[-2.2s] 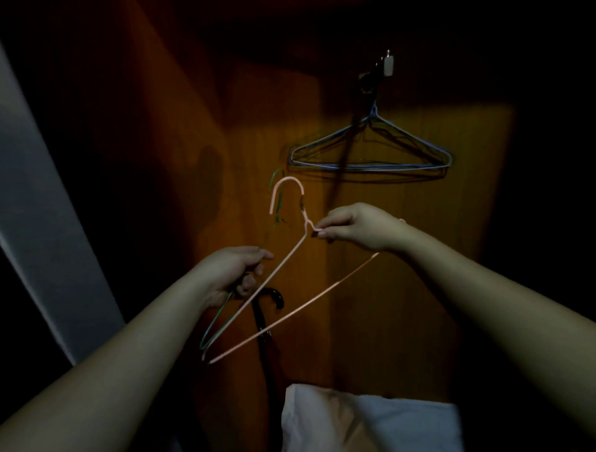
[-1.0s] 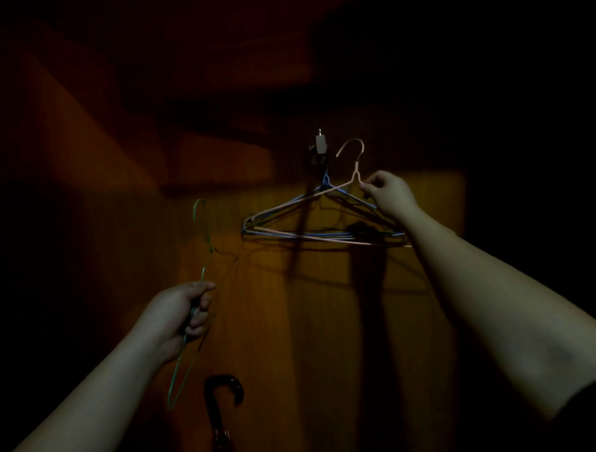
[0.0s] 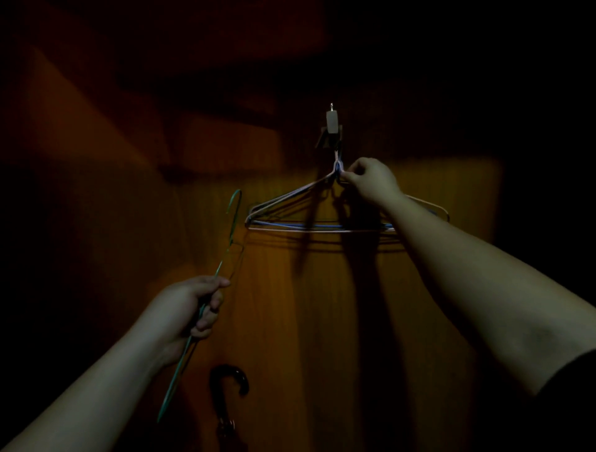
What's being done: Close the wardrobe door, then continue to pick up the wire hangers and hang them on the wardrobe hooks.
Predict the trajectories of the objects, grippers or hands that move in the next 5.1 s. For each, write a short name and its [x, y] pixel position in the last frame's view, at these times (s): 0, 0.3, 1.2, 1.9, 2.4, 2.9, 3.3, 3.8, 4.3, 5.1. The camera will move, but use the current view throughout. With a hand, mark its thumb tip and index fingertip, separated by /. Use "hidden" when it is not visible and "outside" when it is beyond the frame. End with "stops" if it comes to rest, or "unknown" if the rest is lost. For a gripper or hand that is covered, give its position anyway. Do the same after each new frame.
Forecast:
green wire hanger: [210, 300] [213, 297] [242, 315] [351, 278] [360, 212] [342, 199] [336, 211] stops
left hand: [218, 281]/[229, 283] [217, 281]/[229, 284] [230, 309]/[243, 315] [293, 263]/[296, 272] [259, 209]/[263, 207] [250, 208]/[255, 206] [244, 218]/[246, 219] [249, 215]/[239, 216] [263, 208]/[258, 203] [268, 213]/[260, 207]
right hand: [343, 171]/[348, 173] [342, 170]/[349, 173] [299, 261]/[299, 249] [394, 248]/[390, 257] [401, 185]/[397, 190] [378, 171]/[376, 178] [370, 179]/[377, 186] [380, 188]/[386, 174] [388, 199]/[393, 182] [388, 197]/[389, 183]

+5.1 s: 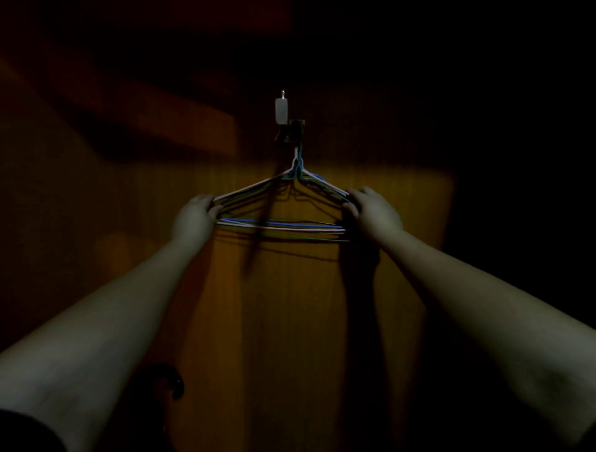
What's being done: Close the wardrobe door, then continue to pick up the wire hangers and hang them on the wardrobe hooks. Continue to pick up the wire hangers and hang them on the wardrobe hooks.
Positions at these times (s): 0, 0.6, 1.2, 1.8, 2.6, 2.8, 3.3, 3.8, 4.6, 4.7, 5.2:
pale pink wire hanger: [294, 201] [294, 204] [272, 219] hidden hidden hidden hidden hidden hidden hidden hidden
green wire hanger: [294, 211] [293, 213] [269, 230] hidden hidden hidden hidden hidden hidden hidden hidden
left hand: [217, 206]/[210, 197] [216, 209]/[196, 193] [176, 359]/[178, 329] outside unknown
right hand: [345, 202]/[348, 187] [345, 207]/[357, 181] [314, 351]/[322, 340] outside unknown

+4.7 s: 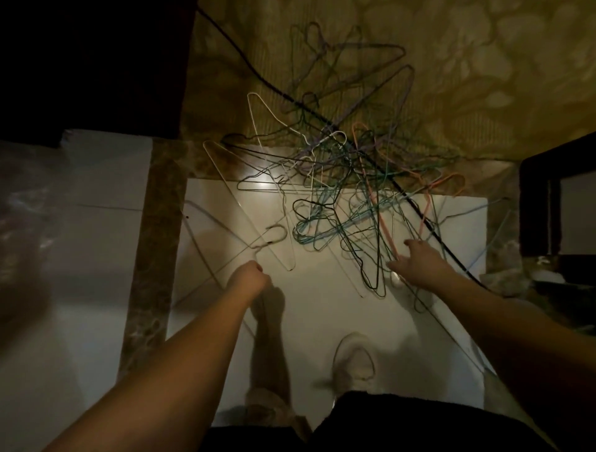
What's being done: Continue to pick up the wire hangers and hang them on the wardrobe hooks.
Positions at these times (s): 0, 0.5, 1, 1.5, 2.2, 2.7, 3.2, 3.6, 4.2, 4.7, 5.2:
orange wire hanger: [395, 199] [395, 199] [396, 210] [385, 197] [417, 209] [421, 190] [405, 212] [363, 213] [316, 203] [309, 213] [309, 217]
bunch of white and dark wire hangers: [225, 261] [233, 259] [282, 238] [333, 216] [357, 221] [334, 211] [371, 222] [344, 221] [314, 207] [307, 214] [304, 221]
left hand: [266, 277]/[260, 274] [258, 253]/[251, 253] [278, 210]/[283, 211] [331, 187]/[336, 180] [374, 178]/[380, 182] [366, 175]/[362, 174] [406, 174]/[410, 188] [393, 179]/[384, 187] [337, 181]/[349, 184] [331, 185]/[346, 185] [330, 203]/[343, 201]
right hand: [386, 263]/[407, 242] [364, 235]/[381, 229] [387, 220]/[386, 231] [390, 172]/[386, 186] [418, 194]/[415, 209] [441, 209]/[441, 217] [432, 188]/[431, 204] [375, 189]/[365, 202] [394, 199]/[403, 197] [426, 152]/[436, 129] [408, 128]/[405, 134]

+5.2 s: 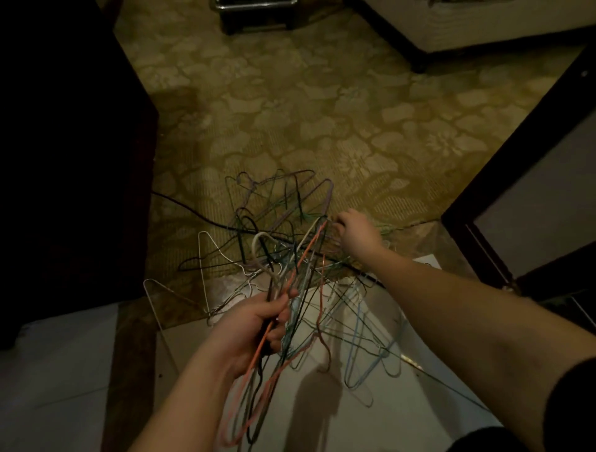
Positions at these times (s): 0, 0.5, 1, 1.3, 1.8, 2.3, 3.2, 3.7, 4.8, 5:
light blue wire hanger: [369, 336] [352, 306] [339, 283] [339, 286] [358, 278] [372, 266] hidden hidden hidden hidden
orange wire hanger: [289, 326] [289, 305] [293, 287] [293, 287] [282, 281] [259, 266] hidden hidden hidden hidden
bunch of white and dark wire hangers: [270, 326] [256, 312] [248, 304] [245, 306] [243, 298] [232, 275] hidden hidden hidden hidden
left hand: [290, 302]/[302, 296] [273, 285]/[285, 281] [265, 273]/[278, 271] [265, 282]/[280, 273] [258, 271]/[271, 267] [241, 253]/[250, 247] unknown
right hand: [336, 222]/[337, 227] [381, 206]/[376, 210] [360, 245]/[357, 241] [343, 262]/[353, 266] [355, 228]/[363, 250] [352, 207]/[350, 220] [316, 249]/[276, 243] unknown

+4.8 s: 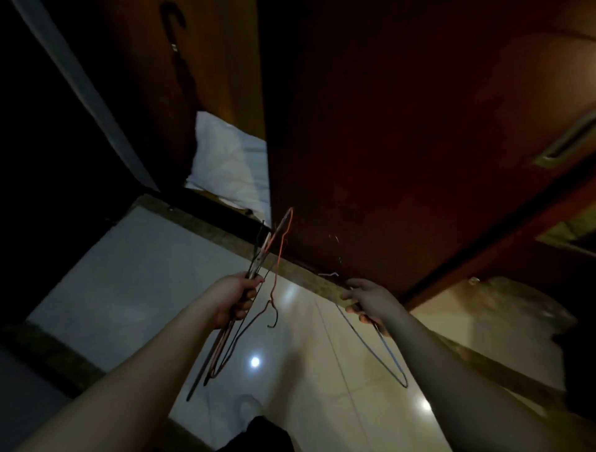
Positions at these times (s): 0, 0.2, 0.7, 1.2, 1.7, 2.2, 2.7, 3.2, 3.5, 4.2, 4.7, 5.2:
light blue wire hanger: [359, 322] [298, 281] [192, 143] [161, 11] outside outside outside outside outside outside outside outside
orange wire hanger: [261, 291] [193, 261] [66, 116] outside outside outside outside outside outside outside outside outside
bunch of white and dark wire hangers: [238, 300] [169, 272] [42, 135] outside outside outside outside outside outside outside outside outside
left hand: [257, 282]/[264, 283] [190, 252]/[193, 250] [55, 104]/[62, 100] outside outside outside outside outside outside outside outside outside
right hand: [350, 294]/[345, 282] [288, 252]/[287, 244] [194, 108]/[187, 105] outside outside outside outside outside outside outside outside outside

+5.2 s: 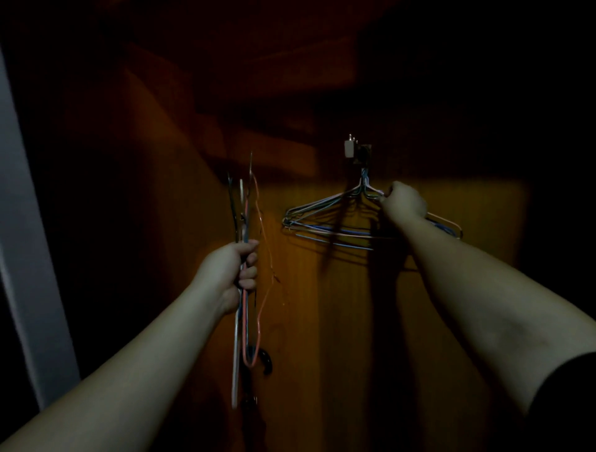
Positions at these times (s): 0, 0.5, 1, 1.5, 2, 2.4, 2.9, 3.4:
orange wire hanger: [257, 272] [236, 292] [233, 290] [231, 311] [225, 335] [221, 359] [222, 380] [235, 392]
bunch of white and dark wire hangers: [239, 275] [211, 299] [187, 315] [191, 349] [189, 379] [186, 403] [185, 425] [161, 445]
left hand: [255, 246]/[259, 243] [231, 267]/[240, 265] [207, 283]/[220, 279] [203, 317]/[217, 314] [202, 340]/[214, 346] [204, 374]/[212, 365] [208, 395]/[199, 396] [195, 397]/[202, 391]
right hand: [380, 197]/[389, 195] [284, 249]/[292, 262] [265, 283]/[256, 292] [290, 262]/[269, 272] [279, 271]/[256, 287] [270, 285]/[247, 305] [277, 338]/[258, 350] [290, 371]/[269, 379]

